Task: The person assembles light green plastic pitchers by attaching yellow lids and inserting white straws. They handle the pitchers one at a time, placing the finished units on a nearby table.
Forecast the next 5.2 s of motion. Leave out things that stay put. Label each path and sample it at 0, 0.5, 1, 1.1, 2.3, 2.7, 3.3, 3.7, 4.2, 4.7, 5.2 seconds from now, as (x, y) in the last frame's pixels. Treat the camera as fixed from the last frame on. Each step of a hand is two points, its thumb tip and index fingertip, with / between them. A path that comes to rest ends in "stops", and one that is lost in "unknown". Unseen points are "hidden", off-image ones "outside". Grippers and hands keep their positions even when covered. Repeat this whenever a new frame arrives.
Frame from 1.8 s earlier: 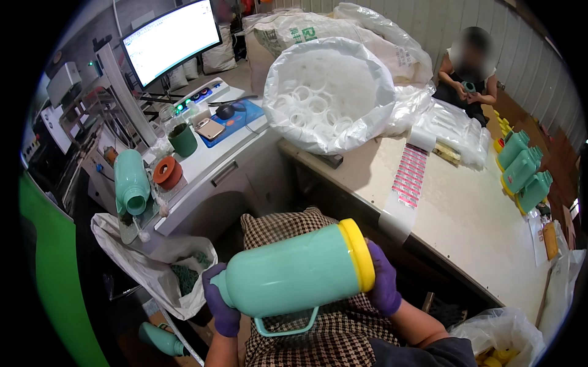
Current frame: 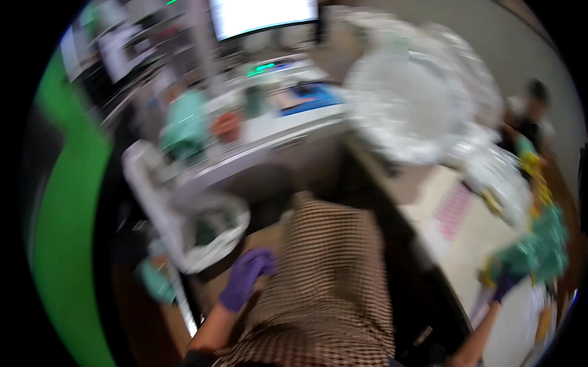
light green plastic pitcher: (156, 282) (156, 282) (157, 271) (151, 277) (238, 254) (251, 251) (258, 255) (239, 270) (240, 265) (252, 267) (268, 252)
white plastic ring: hidden hidden hidden hidden hidden hidden hidden hidden hidden (409, 134) (264, 260)
small green plastic scrap: hidden hidden hidden hidden hidden hidden (304, 294) (232, 212) hidden hidden hidden
left hand: (264, 259)/(271, 252) (180, 302)/(180, 304) (155, 292)/(158, 296) (144, 291)/(146, 293) (290, 282)/(282, 259) (304, 286)/(314, 268) (303, 276)/(308, 257) (276, 288)/(257, 264) (271, 284)/(249, 261) (266, 282)/(245, 253) (278, 274)/(256, 239)

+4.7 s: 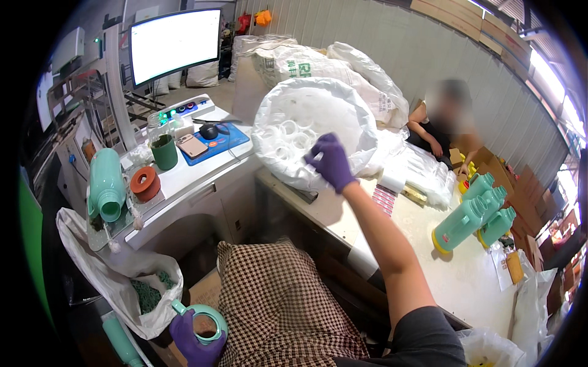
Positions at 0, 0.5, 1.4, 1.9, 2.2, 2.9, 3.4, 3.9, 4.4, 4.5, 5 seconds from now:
light green plastic pitcher: (107, 183) (107, 183) (107, 183) (107, 183) (107, 183) (107, 183) (107, 183) (206, 298) (274, 320) (272, 328) (307, 311)
light green plastic pitcher: (201, 325) (207, 307) (207, 308) (263, 296) (264, 297) (247, 297) (125, 329) (84, 239) (99, 187) (108, 177) hidden
white plastic ring: (311, 158) (209, 314) (223, 317) hidden hidden hidden hidden hidden hidden hidden hidden
pink and white sticker: hidden hidden hidden (372, 231) (363, 239) (259, 267) hidden hidden hidden hidden hidden
left hand: (221, 333)/(190, 312) (228, 323)/(195, 296) (238, 324)/(219, 300) (267, 351)/(280, 349) (265, 349)/(288, 348) (263, 354)/(276, 347) outside (116, 283)/(87, 280) (128, 206)/(106, 193) (137, 198)/(115, 183) (277, 346)/(289, 296)
right hand: (305, 161)/(309, 156) (228, 331)/(220, 324) (237, 335)/(231, 328) (371, 238)/(375, 233) (366, 241)/(369, 241) (270, 253)/(283, 223) (138, 228)/(125, 212) (273, 305)/(272, 293) (336, 320)/(340, 299) (329, 333)/(336, 310) (285, 353)/(287, 330)

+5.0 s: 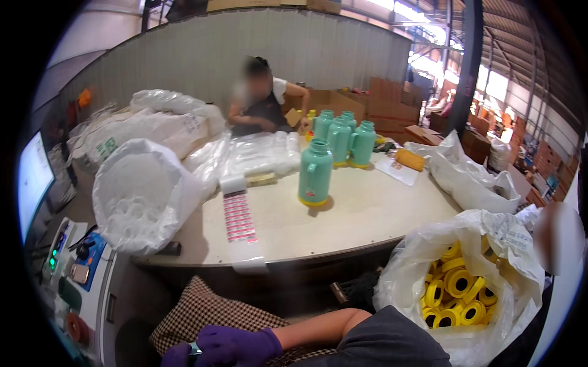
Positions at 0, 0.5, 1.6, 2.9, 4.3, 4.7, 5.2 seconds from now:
light green plastic pitcher: (194, 353) (186, 341) (216, 340) (201, 340) hidden (302, 179) (302, 179)
round yellow lid: hidden hidden (363, 233) (243, 291) hidden hidden (300, 203)
left hand: outside/(188, 347) (138, 355)/(118, 334) (167, 365)/(172, 354) outside/(175, 366) outside unknown
right hand: outside (426, 282)/(427, 290) (369, 235)/(378, 224) (249, 298)/(230, 281) unknown

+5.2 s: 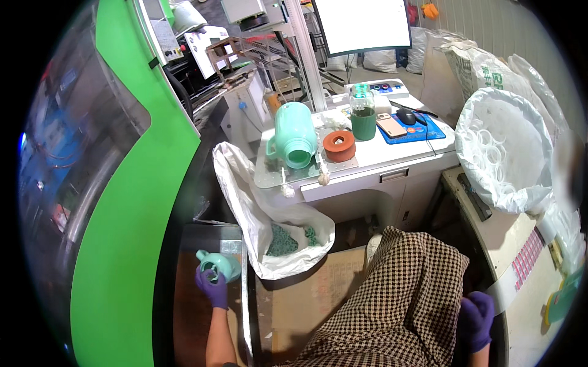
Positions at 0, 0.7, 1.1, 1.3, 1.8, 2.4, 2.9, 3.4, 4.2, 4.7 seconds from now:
light green plastic pitcher: (220, 267) (347, 278) (345, 278) (346, 278) (335, 277) (326, 301) (342, 293) (346, 291) (338, 278) (338, 280)
white plastic ring: hidden hidden hidden hidden hidden hidden hidden (504, 163) (360, 303) hidden
left hand: (219, 273)/(211, 272) (383, 312)/(398, 305) (383, 316)/(401, 298) (382, 322)/(400, 302) (377, 296)/(381, 267) (340, 319)/(321, 315) (355, 310)/(337, 306) (353, 305)/(340, 299) (372, 306)/(372, 267) (373, 306)/(385, 269)
right hand: (462, 310)/(464, 302) (372, 324)/(375, 310) (384, 320)/(378, 310) (384, 319)/(385, 308) outside/(406, 358) (366, 249)/(363, 231) (506, 182)/(506, 180) (503, 163)/(510, 157) (369, 304)/(364, 299) (372, 306)/(364, 295)

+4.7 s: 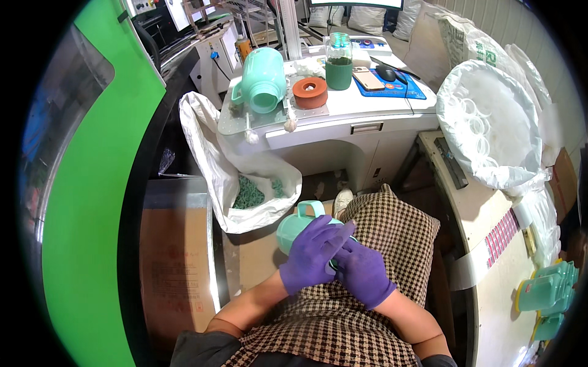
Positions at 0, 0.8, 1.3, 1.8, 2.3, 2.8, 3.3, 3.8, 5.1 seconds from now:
light green plastic pitcher: (264, 80) (264, 80) (264, 80) (264, 80) (264, 80) (269, 76) (387, 239) (390, 291) (406, 248)
light green plastic pitcher: (303, 233) (392, 243) (393, 250) (396, 250) (387, 235) (192, 189) (254, 88) (266, 79) (266, 79)
pink and white sticker: hidden hidden (489, 261) (425, 233) (393, 191) hidden hidden hidden hidden
left hand: (341, 264)/(355, 225) (351, 309)/(367, 320) (355, 300)/(374, 320) (360, 297)/(379, 309) (336, 287)/(344, 264) (191, 246)/(177, 239) (281, 125)/(264, 109) (310, 134)/(286, 101) (376, 195)/(377, 154)
right hand: (339, 264)/(331, 251) (482, 259)/(486, 255) (489, 265)/(490, 267) (434, 229)/(432, 239) (452, 209)/(457, 203) (287, 115)/(280, 103) (423, 296)/(430, 289) (407, 322)/(423, 307) outside

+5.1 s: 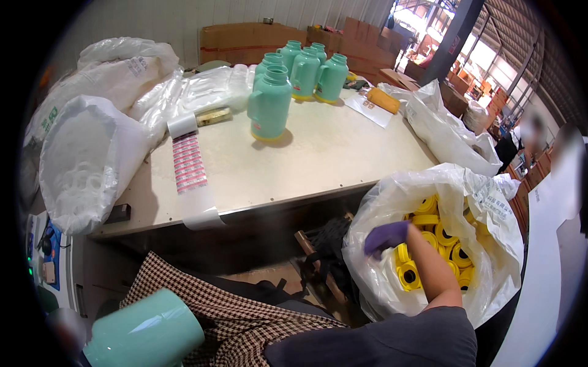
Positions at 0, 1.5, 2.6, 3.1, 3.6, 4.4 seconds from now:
light green plastic pitcher: (145, 334) (140, 321) (218, 220) (301, 105) (303, 127) (303, 127)
round yellow lid: hidden (196, 245) (252, 198) hidden hidden (290, 166)
left hand: (103, 366)/(82, 344) (160, 341)/(155, 328) (232, 324)/(179, 272) (181, 366)/(172, 359) outside unknown
right hand: (372, 250)/(369, 255) (221, 271)/(199, 225) (263, 230)/(283, 188) (302, 146)/(305, 135) (299, 163)/(306, 148) (170, 281)/(168, 272)

